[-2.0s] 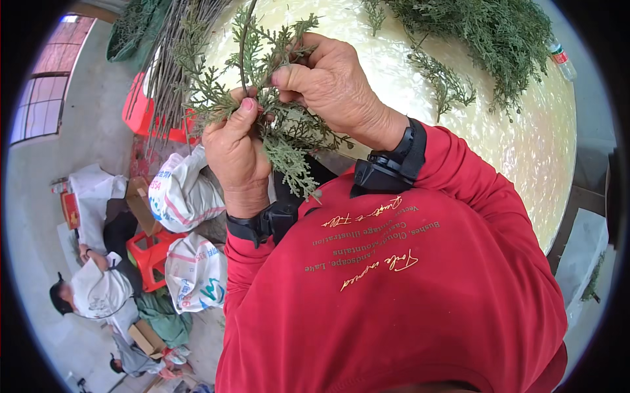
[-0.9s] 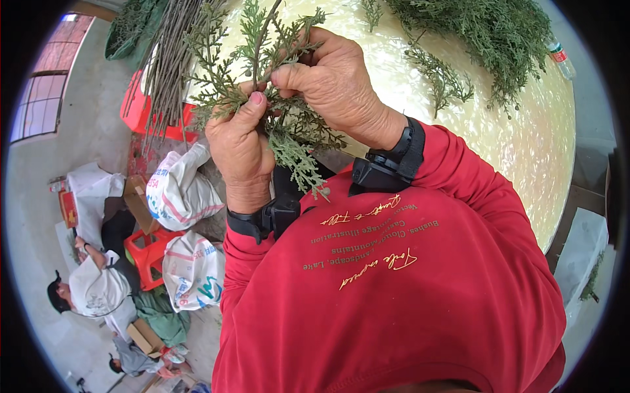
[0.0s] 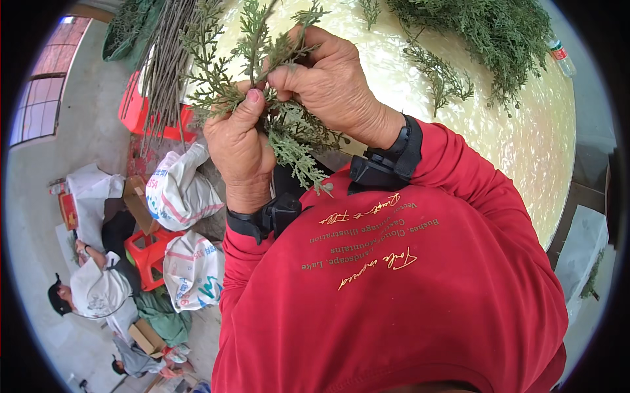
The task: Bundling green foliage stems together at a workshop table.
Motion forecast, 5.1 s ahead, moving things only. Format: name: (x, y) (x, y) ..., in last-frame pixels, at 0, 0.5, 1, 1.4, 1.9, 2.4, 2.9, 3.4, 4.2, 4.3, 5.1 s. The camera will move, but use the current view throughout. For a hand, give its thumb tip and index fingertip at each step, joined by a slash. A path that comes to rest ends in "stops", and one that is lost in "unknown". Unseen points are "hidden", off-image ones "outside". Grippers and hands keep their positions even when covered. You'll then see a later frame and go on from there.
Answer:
long brown stem with green foliage: (260, 93) (256, 92) (256, 92) (261, 93) (263, 90) (263, 89) (265, 89) (257, 90) (257, 104) (261, 103) (272, 104)
left hand: (252, 93)/(249, 82) (251, 89)/(248, 80) (252, 90)/(248, 84) (257, 90)/(253, 84) (260, 88)/(255, 82) (262, 87)/(254, 80) (262, 87)/(254, 80) (252, 86)/(251, 82) (242, 102)/(235, 94) (254, 101)/(243, 91) (243, 126)/(232, 98)
right hand: (268, 77)/(268, 60) (269, 71)/(269, 56) (264, 77)/(266, 60) (267, 77)/(269, 60) (271, 74)/(278, 53) (268, 75)/(274, 58) (270, 77)/(274, 57) (265, 83)/(260, 71) (290, 22)/(281, 23) (278, 54)/(260, 51) (264, 40)/(259, 40)

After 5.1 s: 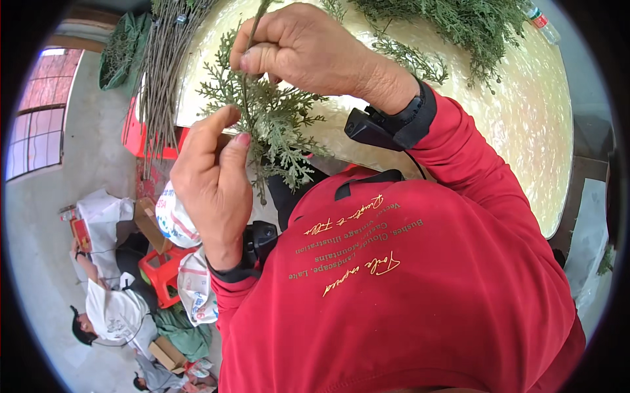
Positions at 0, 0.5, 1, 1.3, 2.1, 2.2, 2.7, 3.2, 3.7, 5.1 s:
long brown stem with green foliage: (261, 113) (235, 123) (209, 152) (196, 162) (208, 181) (209, 181) (214, 175) (226, 180) (227, 183) (240, 193)
green cypress sprig: (415, 61) (415, 61) (415, 61) (434, 42) (417, 42) stops
left hand: (238, 137)/(225, 112) (235, 124)/(232, 102) (177, 155)/(177, 144) (169, 162)/(174, 157) (173, 168)/(189, 171) (174, 166)/(190, 170) (176, 166)/(197, 175) (192, 166)/(208, 177) (194, 170)/(210, 181) (208, 172)/(228, 172)
right hand: (245, 57)/(242, 57) (228, 109)/(225, 100) (441, 71)/(430, 50) (458, 41)/(447, 16) outside (424, 6)/outside outside (437, 4)/outside outside (222, 162)/(217, 155)

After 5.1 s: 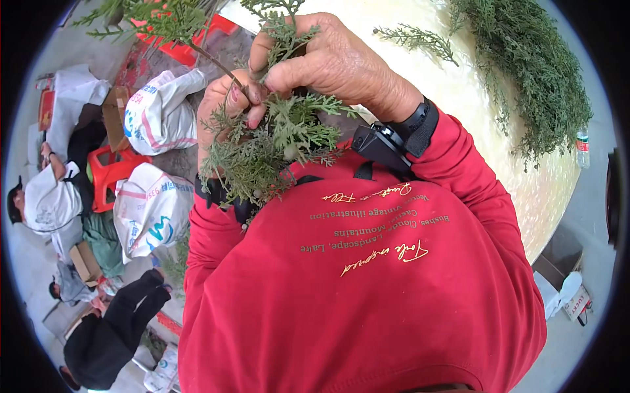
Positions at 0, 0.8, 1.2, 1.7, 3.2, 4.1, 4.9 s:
long brown stem with green foliage: (258, 128) (263, 133) (262, 132) (263, 132) (259, 117) (260, 110) (268, 110)
green cypress sprig: (282, 31) (277, 36) (271, 30) (274, 26) (275, 13) (272, 14) (262, 23)
left hand: (236, 85)/(255, 97) (250, 98)/(263, 105) (243, 92)/(262, 102) (249, 85)/(266, 101) (252, 67)/(266, 79) (251, 70)/(249, 76) (260, 74)/(254, 75)
right hand: (267, 81)/(263, 70) (271, 95)/(258, 74) (266, 92)/(255, 71) (262, 94)/(256, 74) (269, 75)/(267, 62) (273, 68)/(278, 54) (278, 62)/(270, 48)

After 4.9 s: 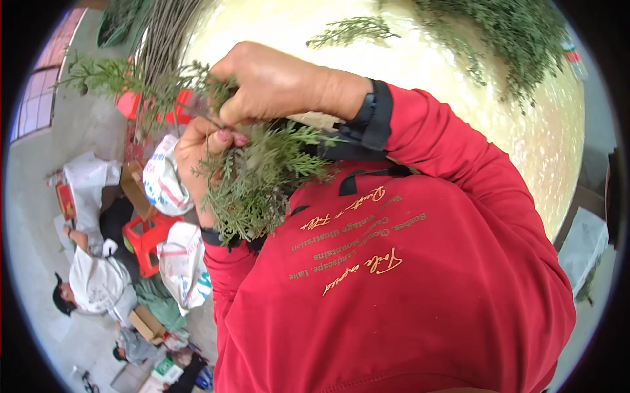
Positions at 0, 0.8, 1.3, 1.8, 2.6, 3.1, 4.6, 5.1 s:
long brown stem with green foliage: (246, 155) (235, 114) (254, 105) (259, 105) (268, 100) (269, 100) (273, 101) (277, 103)
green cypress sprig: (352, 31) (358, 13) (355, 22) (326, 36) (325, 42) (325, 45) (319, 75) (302, 88)
left hand: (226, 128)/(223, 130) (218, 110)/(202, 100) (234, 96)/(229, 87) (238, 86)/(232, 77) (247, 76)/(243, 66) (249, 74)/(246, 67) (253, 83)/(249, 76) (252, 88)/(248, 83)
right hand: (235, 113)/(225, 102) (400, 12)/(394, 3) (305, 41)/(294, 28) (265, 60)/(262, 40) (266, 56)/(256, 38) (264, 62)/(258, 43) (264, 76)/(264, 63) (264, 76)/(262, 62)

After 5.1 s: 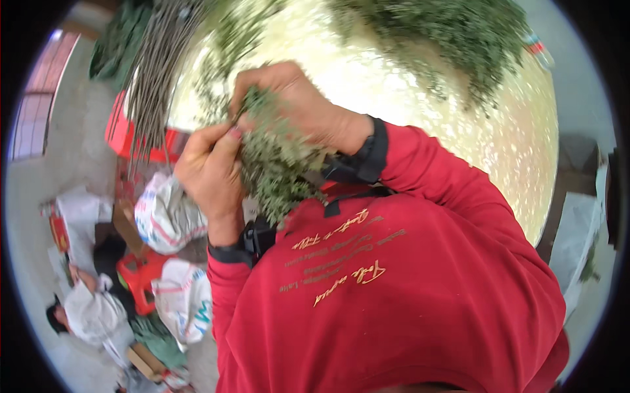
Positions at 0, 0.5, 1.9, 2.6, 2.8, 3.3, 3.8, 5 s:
long brown stem with green foliage: (256, 142) (251, 161) (218, 121) (254, 111) (250, 102) (263, 106) (256, 111) (255, 111)
green cypress sprig: (276, 128) (237, 120) (384, 60) (348, 23) (343, 23) (332, 31) (335, 53) (309, 66)
left hand: (232, 130)/(229, 126) (226, 142)/(220, 136) (209, 115)/(202, 113) (259, 113)/(254, 105) (302, 158)/(302, 143) (264, 115)/(265, 104) (247, 106)/(244, 106) (246, 109)/(243, 104)
right hand: (242, 119)/(239, 106) (235, 127)/(225, 105) (331, 99)/(314, 82) (292, 67)/(287, 51) (293, 63)/(285, 50) (294, 71)/(283, 60) (278, 85)/(275, 70) (267, 95)/(264, 86)

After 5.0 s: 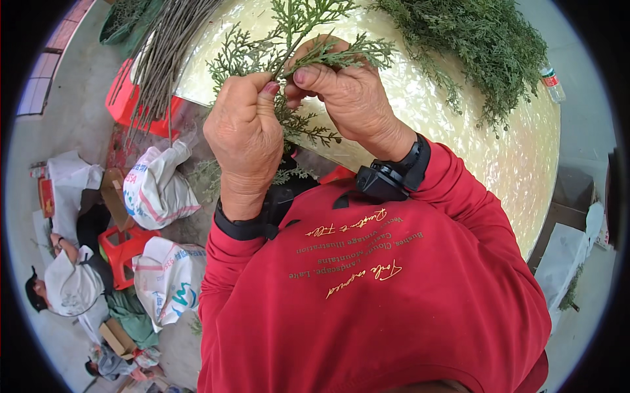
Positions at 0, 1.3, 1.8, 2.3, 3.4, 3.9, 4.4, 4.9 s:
left hand: (269, 85)/(268, 80) (281, 77)/(281, 73) (282, 76)/(281, 72) (282, 74)/(278, 69) (284, 79)/(282, 73) (275, 78)/(275, 67) stops
right hand: (296, 74)/(293, 66) (305, 66)/(297, 64) (306, 63)/(302, 62) (309, 61)/(303, 60) (305, 78)/(299, 70) (305, 68)/(306, 67) (303, 65)/(299, 63) (303, 71)/(296, 65)

